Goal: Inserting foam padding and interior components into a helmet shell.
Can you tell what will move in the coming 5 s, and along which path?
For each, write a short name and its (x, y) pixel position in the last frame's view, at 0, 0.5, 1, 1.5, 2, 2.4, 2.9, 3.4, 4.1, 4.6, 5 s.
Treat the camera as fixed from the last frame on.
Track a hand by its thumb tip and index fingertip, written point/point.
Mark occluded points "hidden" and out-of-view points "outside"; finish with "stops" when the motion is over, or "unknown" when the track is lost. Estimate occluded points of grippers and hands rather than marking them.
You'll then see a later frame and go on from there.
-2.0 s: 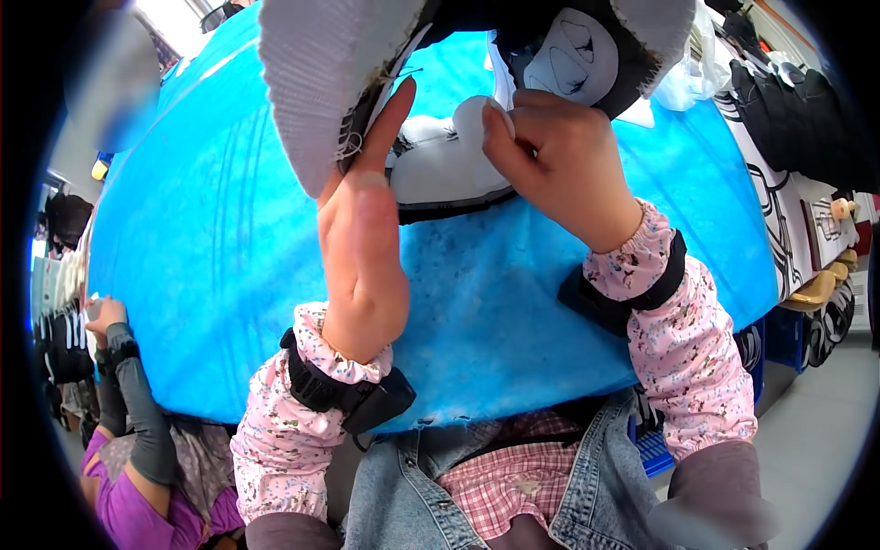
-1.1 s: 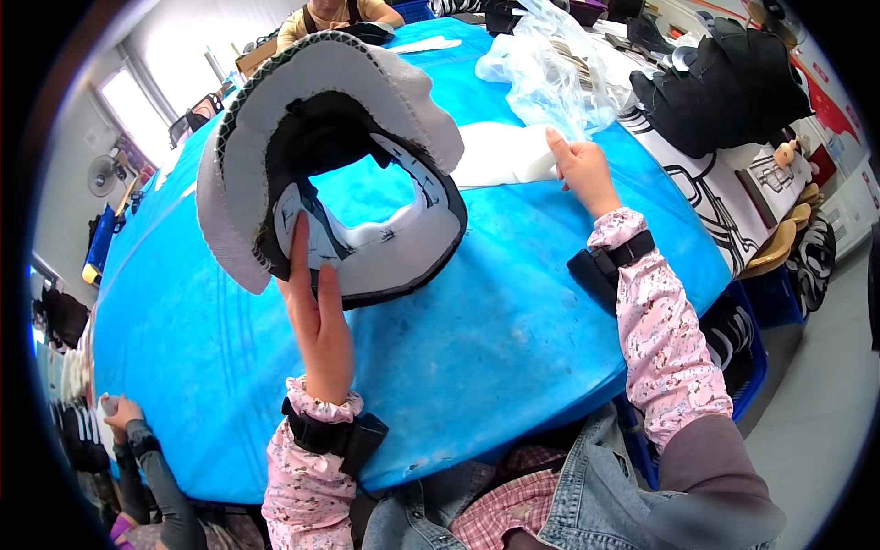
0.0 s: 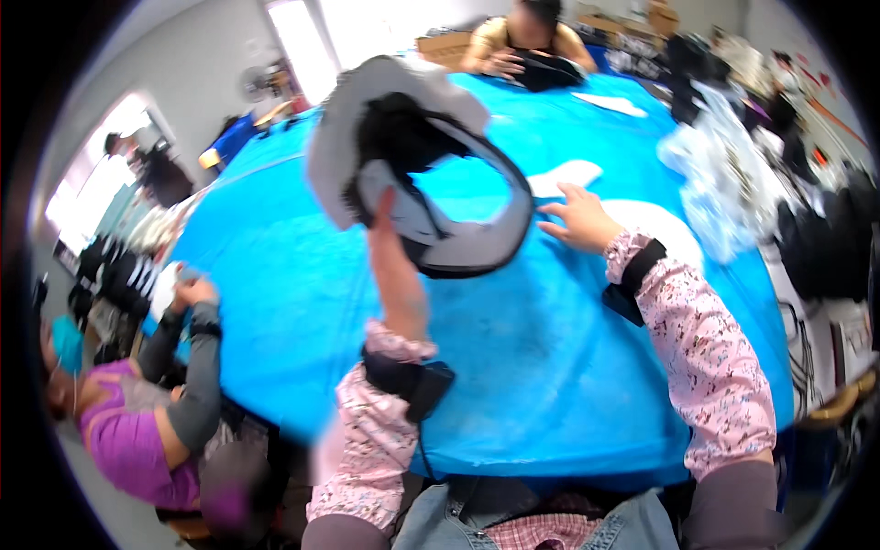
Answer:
black shoe upper with grey lining: (419, 165) (458, 167) (534, 185) (605, 217) (577, 199) (557, 221) (547, 220) (542, 217) (569, 251) (572, 281) (561, 294)
white curved sheet piece: (564, 179) (673, 198) (679, 259) stops
left hand: (391, 223)/(394, 190) (427, 217)/(431, 186) (487, 242)/(489, 202) (455, 232)/(483, 230) (517, 281)/(489, 221) (518, 313)/(540, 283) (538, 320)/(505, 303) (532, 320)/(505, 308) (546, 363)/(545, 349) (483, 404)/(510, 383) (493, 412)/(519, 394)
right hand: (545, 224)/(548, 204) (659, 239)/(654, 205) (557, 308)/(550, 270) (530, 310)/(531, 255) (571, 295)/(570, 286) (581, 408)/(577, 337) outside/(530, 524) outside/(461, 518) (543, 521)/(508, 447) (591, 416)/(588, 399) (591, 413)/(588, 399)

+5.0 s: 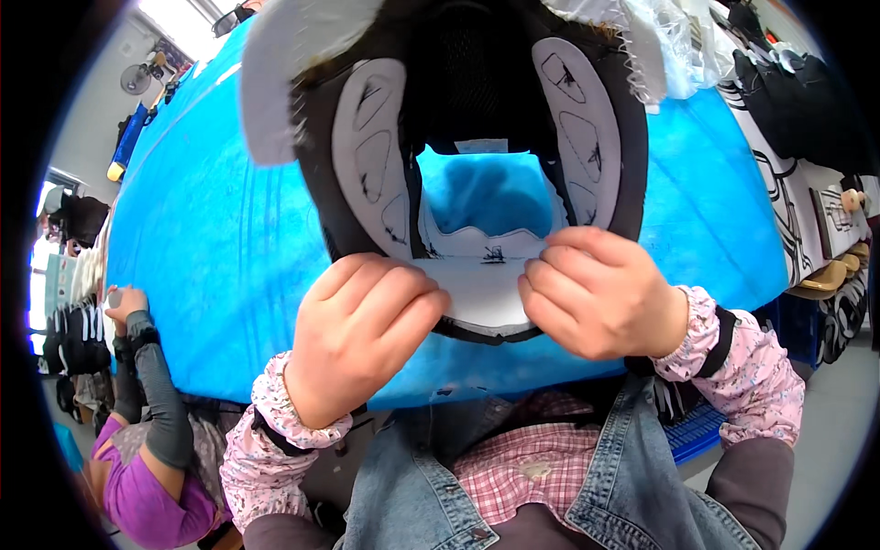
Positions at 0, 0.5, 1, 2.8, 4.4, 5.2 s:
black shoe upper with grey lining: (474, 144) (481, 136) (442, 140) (472, 75) (475, 69) (508, 96)
left hand: (424, 318)/(448, 288) (350, 276)/(346, 240) (373, 280)/(387, 271) unknown
right hand: (552, 294)/(545, 276) (530, 302)/(527, 289) (515, 303)/(502, 265) (474, 227)/(478, 229) (473, 228)/(493, 225) (517, 233)/(567, 213)

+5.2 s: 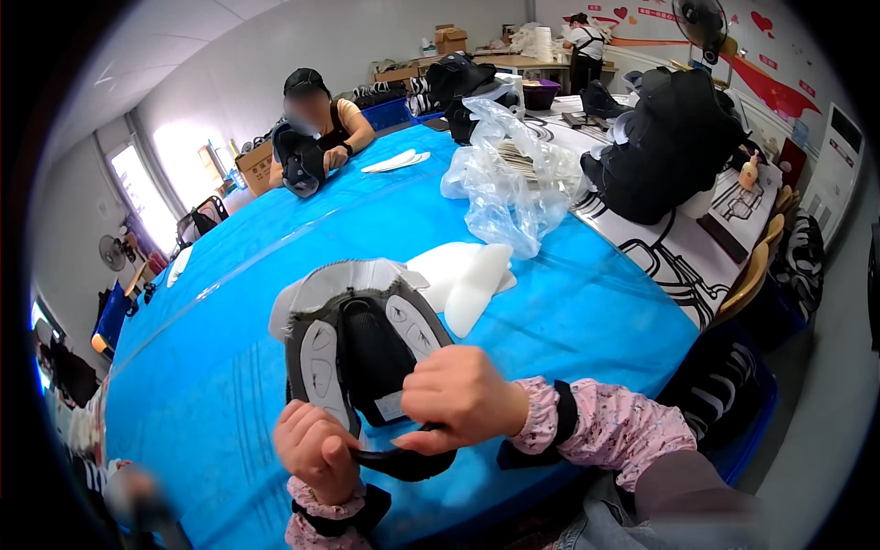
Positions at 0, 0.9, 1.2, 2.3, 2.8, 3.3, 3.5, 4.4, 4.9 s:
black shoe upper with grey lining: (369, 360) (363, 359) (372, 393) (371, 396) (391, 368) (387, 347) (378, 352) (374, 344) (370, 321)
left hand: (346, 429)/(348, 442) (188, 479)/(328, 455) (196, 416)/(317, 440) (196, 382)/(302, 426) (311, 357)/(332, 346) outside outside outside outside
right hand: (398, 435)/(428, 413) (361, 418)/(390, 427) (363, 367)/(393, 381) (328, 371)/(380, 375) (366, 293)/(399, 332) (382, 285)/(433, 318) (389, 284)/(434, 317) (445, 240)/(465, 297) (478, 224)/(487, 290)

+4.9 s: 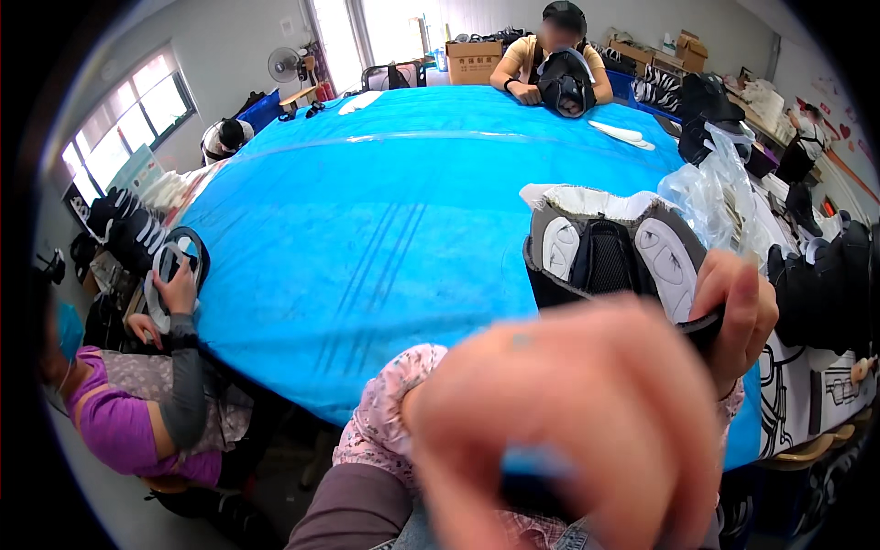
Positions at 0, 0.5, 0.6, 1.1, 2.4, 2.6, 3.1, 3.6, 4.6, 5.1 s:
black shoe upper with grey lining: (616, 268) (589, 359) (586, 360) (587, 333) (598, 356) (609, 358) (610, 321) (617, 326) stops
left hand: outside/(651, 513) (640, 260)/(609, 327) (639, 258)/(605, 327) (608, 207)/(579, 278) (600, 222)/(580, 315) (590, 233)/(573, 331) (613, 271)/(587, 301) (607, 299)/(578, 333) (620, 309)/(565, 340) (621, 309)/(566, 339)
right hand: (750, 265)/(707, 308) (690, 266)/(653, 335) (694, 265)/(651, 334) (691, 261)/(662, 299) (703, 272)/(654, 323) (708, 270)/(657, 326) (647, 261)/(651, 299) (644, 287)/(648, 323) unknown

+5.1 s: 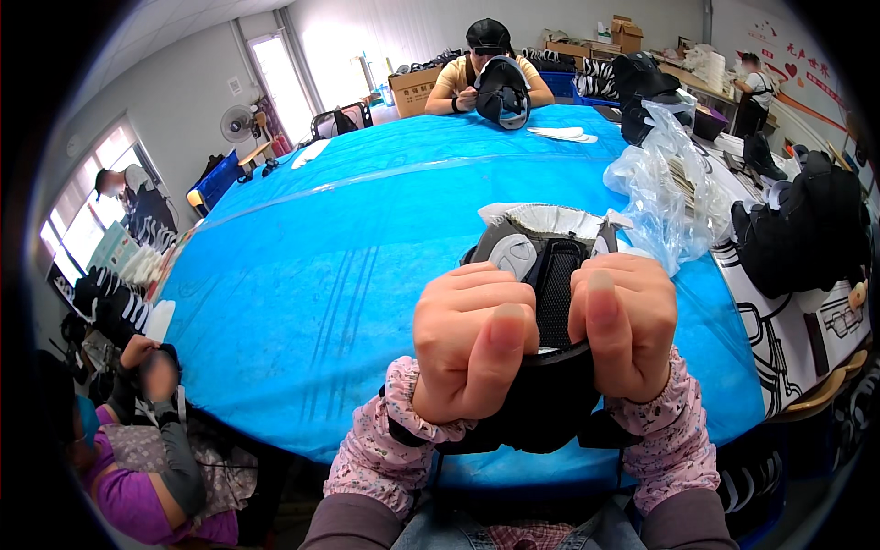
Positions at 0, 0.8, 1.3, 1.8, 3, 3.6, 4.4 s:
black shoe upper with grey lining: (547, 333) (545, 336) (548, 343) (555, 325) (557, 304) (522, 313) (539, 315)
left hand: (516, 320)/(500, 353) (536, 291)/(525, 326) (535, 296)/(519, 337) (496, 258)/(505, 318) (532, 289)/(533, 251) (488, 260)/(486, 253) (509, 255)/(502, 257)
right hand: (571, 292)/(586, 323) (546, 303)/(556, 314) (556, 301)/(571, 317) (646, 232)/(622, 305) (537, 317)/(576, 245) (517, 328)/(538, 263) (534, 293)/(559, 263)

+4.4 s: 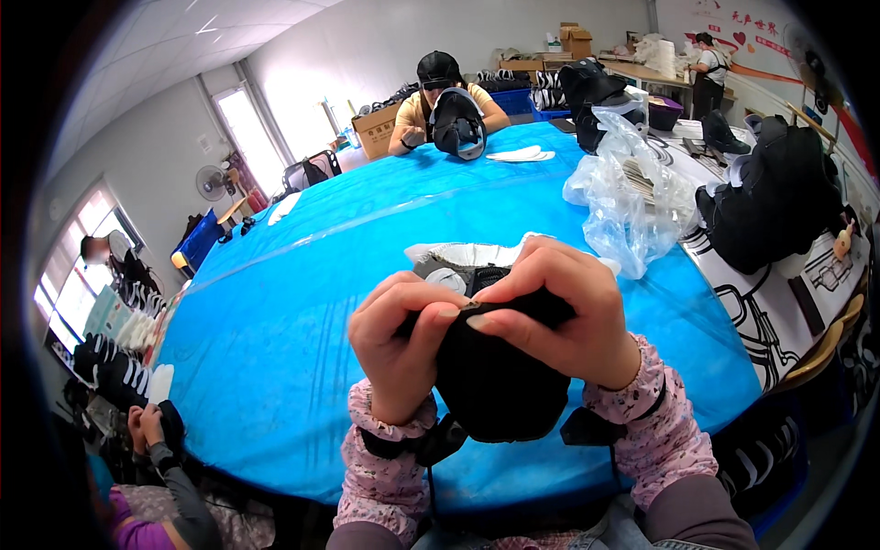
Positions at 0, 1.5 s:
black shoe upper with grey lining: (492, 346) (474, 309)
left hand: (458, 296)/(454, 298) (501, 381)/(491, 376)
right hand: (483, 328)/(502, 298) (485, 342)/(548, 356)

